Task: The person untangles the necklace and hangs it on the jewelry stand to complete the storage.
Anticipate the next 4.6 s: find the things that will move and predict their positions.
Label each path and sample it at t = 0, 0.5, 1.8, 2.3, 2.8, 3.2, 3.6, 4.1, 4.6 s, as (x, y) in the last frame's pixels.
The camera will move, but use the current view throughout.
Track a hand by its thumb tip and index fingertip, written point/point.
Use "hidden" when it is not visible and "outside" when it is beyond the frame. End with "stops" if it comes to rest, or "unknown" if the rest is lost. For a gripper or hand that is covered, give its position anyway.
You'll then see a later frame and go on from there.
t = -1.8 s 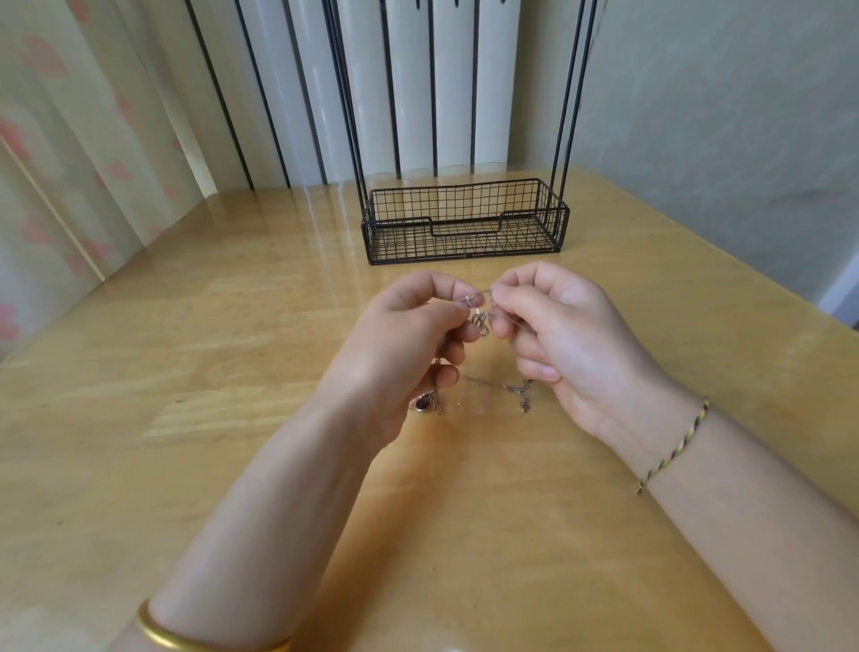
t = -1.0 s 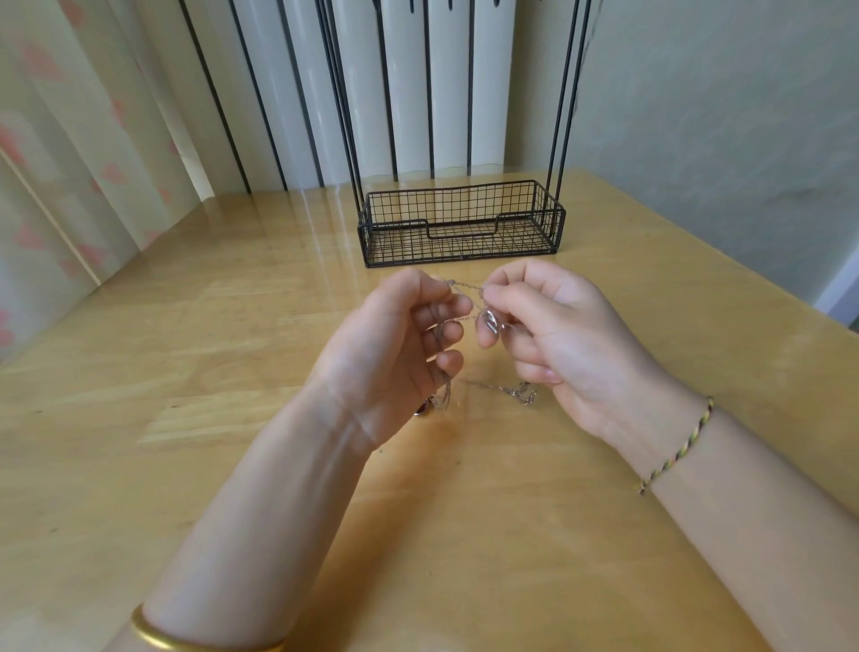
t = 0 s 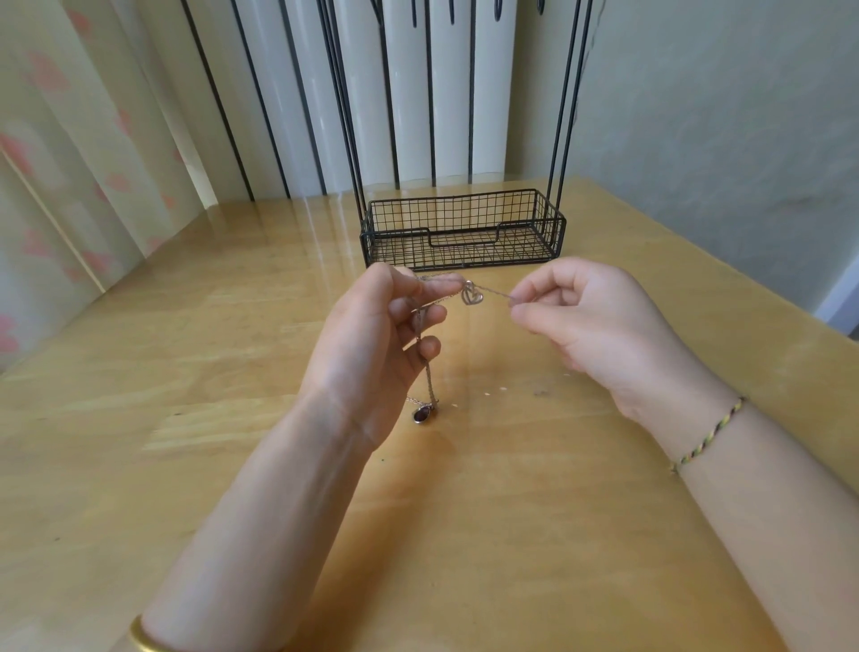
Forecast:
tangled silver necklace with pendants: (470, 294) (424, 322) (457, 357) (451, 362) (472, 344) (477, 349) (472, 344) (472, 340) (459, 344)
left hand: (418, 288)/(417, 280) (401, 270)/(402, 272) (464, 281)/(470, 277) (466, 284)/(474, 281) (457, 287)/(465, 289) (457, 283)/(463, 286) (454, 279)/(460, 283) (444, 283)/(449, 283) (444, 277)/(449, 279)
right hand: (510, 311)/(509, 307) (551, 334)/(530, 334) (453, 331)/(454, 329) (447, 331)/(451, 331) (488, 297)/(500, 292) (485, 299)/(491, 303) (482, 308)/(486, 309) (475, 307)/(479, 310) (481, 308)/(477, 309)

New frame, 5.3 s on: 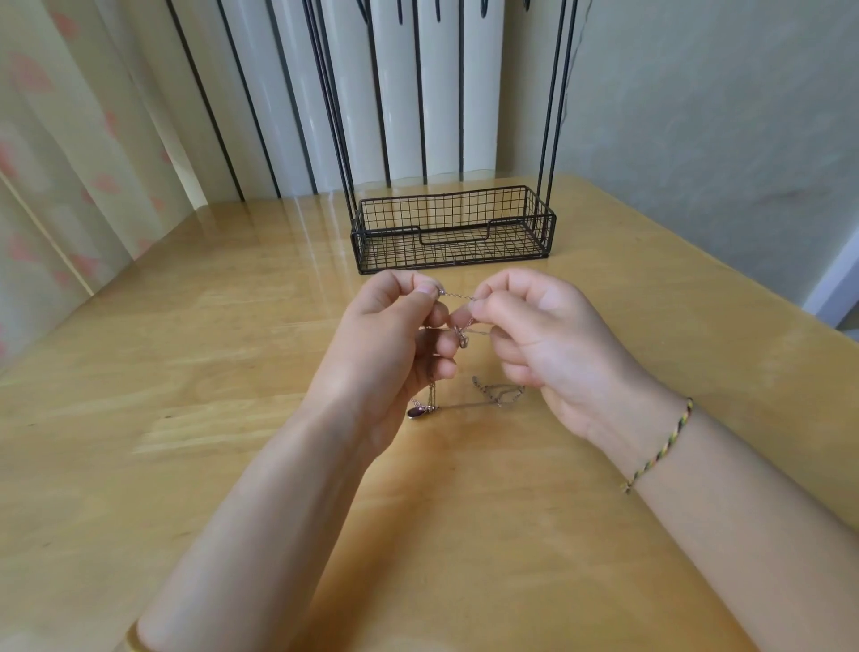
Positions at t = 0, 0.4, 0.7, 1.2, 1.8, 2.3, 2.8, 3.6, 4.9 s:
tangled silver necklace with pendants: (462, 340) (458, 340) (470, 346) (462, 354) (487, 329) (472, 365) (492, 357) (487, 362) (508, 340)
left hand: (436, 286)/(443, 290) (442, 291)/(453, 295) (442, 289)/(456, 292) (436, 282)/(450, 286) (472, 315)/(473, 319) (444, 307)/(451, 308) (461, 315)/(481, 324) (472, 326)/(481, 341) (452, 295)/(450, 315)
right hand: (471, 306)/(476, 311) (483, 310)/(488, 304) (483, 317)/(479, 292) (452, 347)/(456, 340) (490, 309)/(487, 310) (484, 315)/(473, 326) (482, 295)/(485, 301) (498, 269)/(487, 266) (502, 303)/(493, 269)

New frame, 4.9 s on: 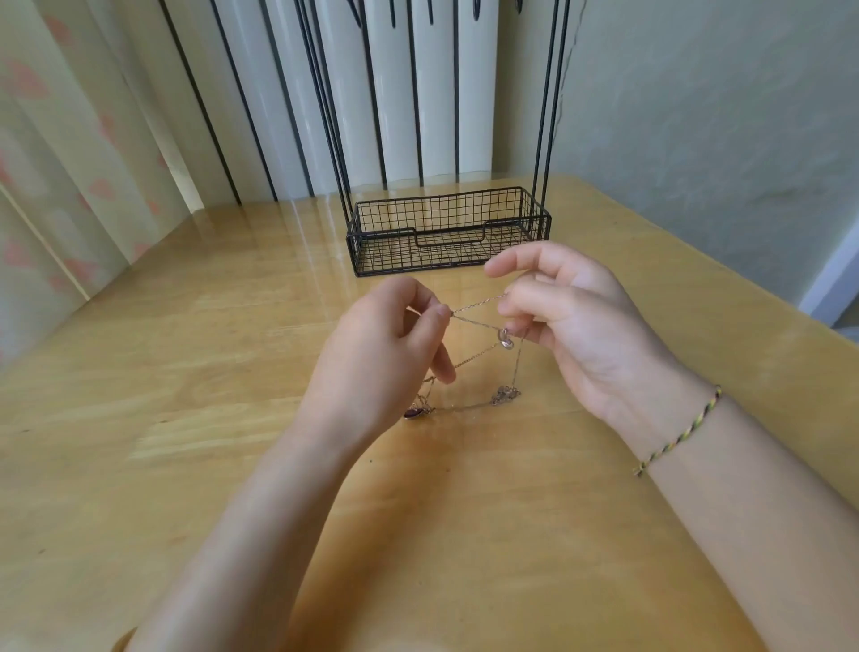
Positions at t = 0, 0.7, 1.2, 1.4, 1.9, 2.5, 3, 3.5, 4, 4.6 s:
tangled silver necklace with pendants: (502, 341) (455, 357) (441, 353) (439, 337) (424, 354) (484, 365) (483, 349) (463, 328) (443, 324) (429, 362)
left hand: (446, 297)/(444, 317) (409, 291)/(422, 309) (393, 303)/(402, 293) (370, 280)/(375, 284) (361, 249)/(412, 295) (395, 253)/(480, 342) (354, 238)/(468, 286) (346, 213)/(409, 243) (345, 216)/(374, 247) (340, 242)/(353, 270)
right hand: (497, 304)/(486, 271) (491, 283)/(499, 286) (522, 257)/(527, 261) (529, 257)/(529, 269) (524, 259)/(507, 278) (522, 256)/(503, 273) (508, 269)/(491, 282) (501, 284)/(491, 307) (506, 300)/(499, 317) (514, 274)/(525, 289)

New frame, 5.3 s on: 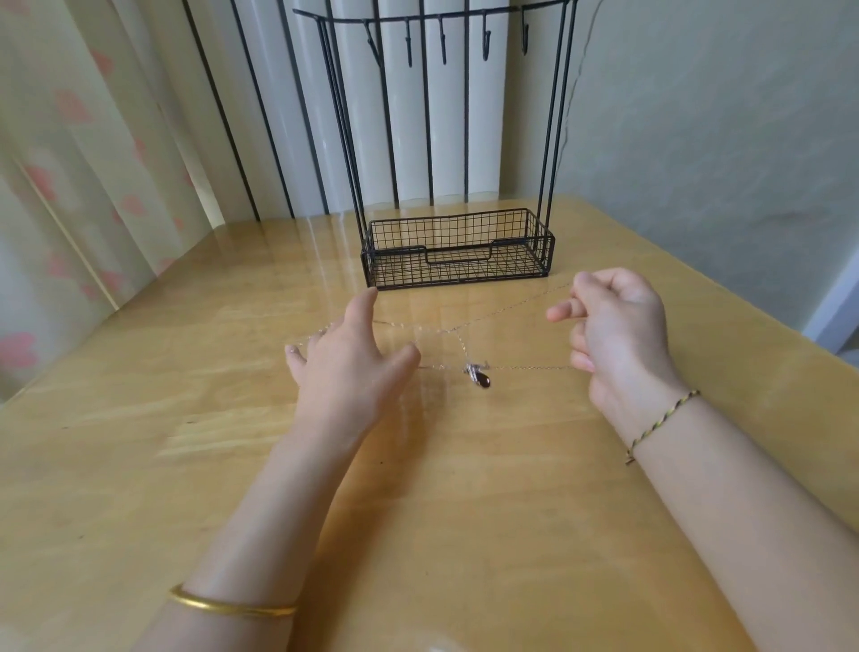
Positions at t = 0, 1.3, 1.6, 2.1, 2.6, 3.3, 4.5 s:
tangled silver necklace with pendants: (474, 368) (452, 393) (458, 398) (449, 384) (470, 367) (455, 343) (484, 367)
left hand: (407, 338)/(368, 278) (412, 298)/(456, 330) (417, 285)/(465, 322) (382, 300)/(435, 315) (347, 307)/(381, 302) (302, 333)/(279, 270) (459, 381)/(466, 378)
right hand: (584, 275)/(582, 287) (484, 364)/(471, 373) (441, 354)/(460, 389) (498, 305)/(491, 308) (529, 294)/(516, 266) (556, 297)/(548, 281) (553, 282)/(549, 231)

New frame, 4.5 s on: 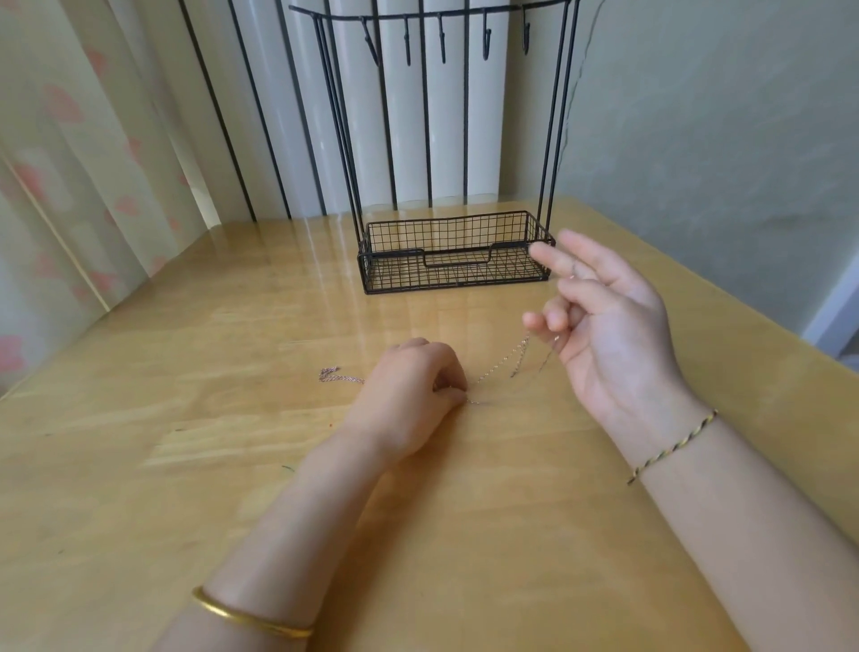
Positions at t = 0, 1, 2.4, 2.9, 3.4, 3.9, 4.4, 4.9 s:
tangled silver necklace with pendants: (483, 375) (444, 333) (462, 330) (466, 337) (458, 365) (447, 371) (458, 368) (461, 368)
left hand: (457, 388)/(465, 386) (412, 303)/(422, 287) (434, 303)/(440, 307) (425, 301)/(458, 301) (416, 318)/(443, 323) (458, 333)/(460, 337) (430, 314)/(437, 324) (439, 313)/(450, 327)
right hand: (555, 288)/(550, 236) (550, 343)/(525, 338) (479, 318)/(457, 319) (472, 315)/(468, 320) (468, 318)/(460, 326) (471, 319)/(466, 324) (464, 325)/(448, 323) (475, 334)/(467, 317)

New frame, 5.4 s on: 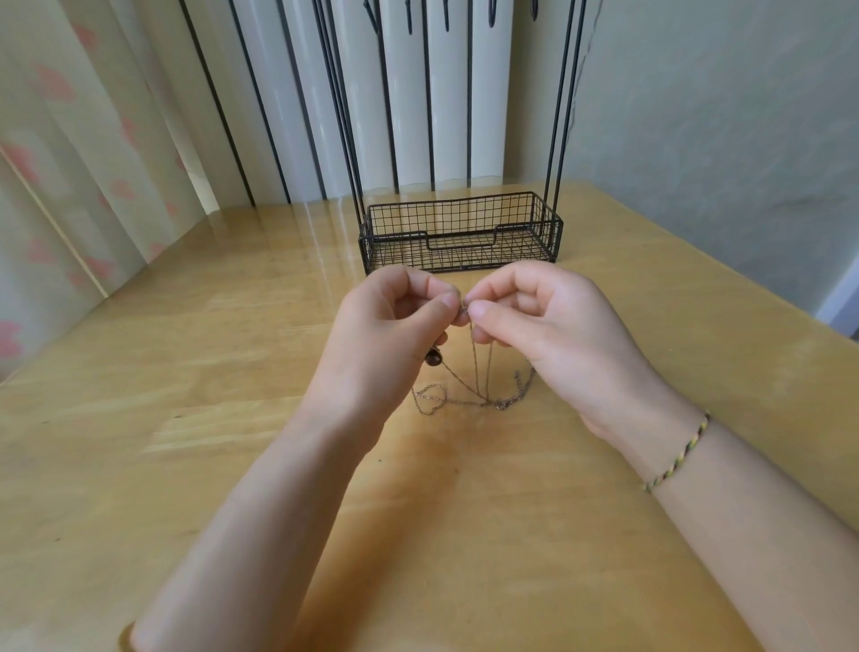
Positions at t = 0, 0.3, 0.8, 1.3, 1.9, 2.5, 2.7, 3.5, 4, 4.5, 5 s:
tangled silver necklace with pendants: (474, 352) (469, 354) (474, 355) (468, 358) (478, 358) (467, 358) (469, 359) (475, 361) (468, 362) (447, 356) (464, 358)
left hand: (455, 296)/(459, 301) (449, 296)/(450, 299) (451, 301)/(459, 304) (456, 314)/(453, 316) (463, 307)/(470, 325) (454, 304)/(458, 317) (458, 304)/(463, 326) (465, 311)/(469, 326) (455, 310)/(462, 320) (440, 295)/(445, 294) (445, 302)/(454, 303)
right hand: (468, 307)/(462, 306) (458, 313)/(458, 302) (465, 301)/(464, 304) (460, 309)/(459, 313) (473, 292)/(467, 301) (473, 304)/(465, 302) (472, 303)/(464, 307) (482, 303)/(477, 311) (478, 310)/(475, 317) (465, 304)/(450, 288) (460, 306)/(465, 312)

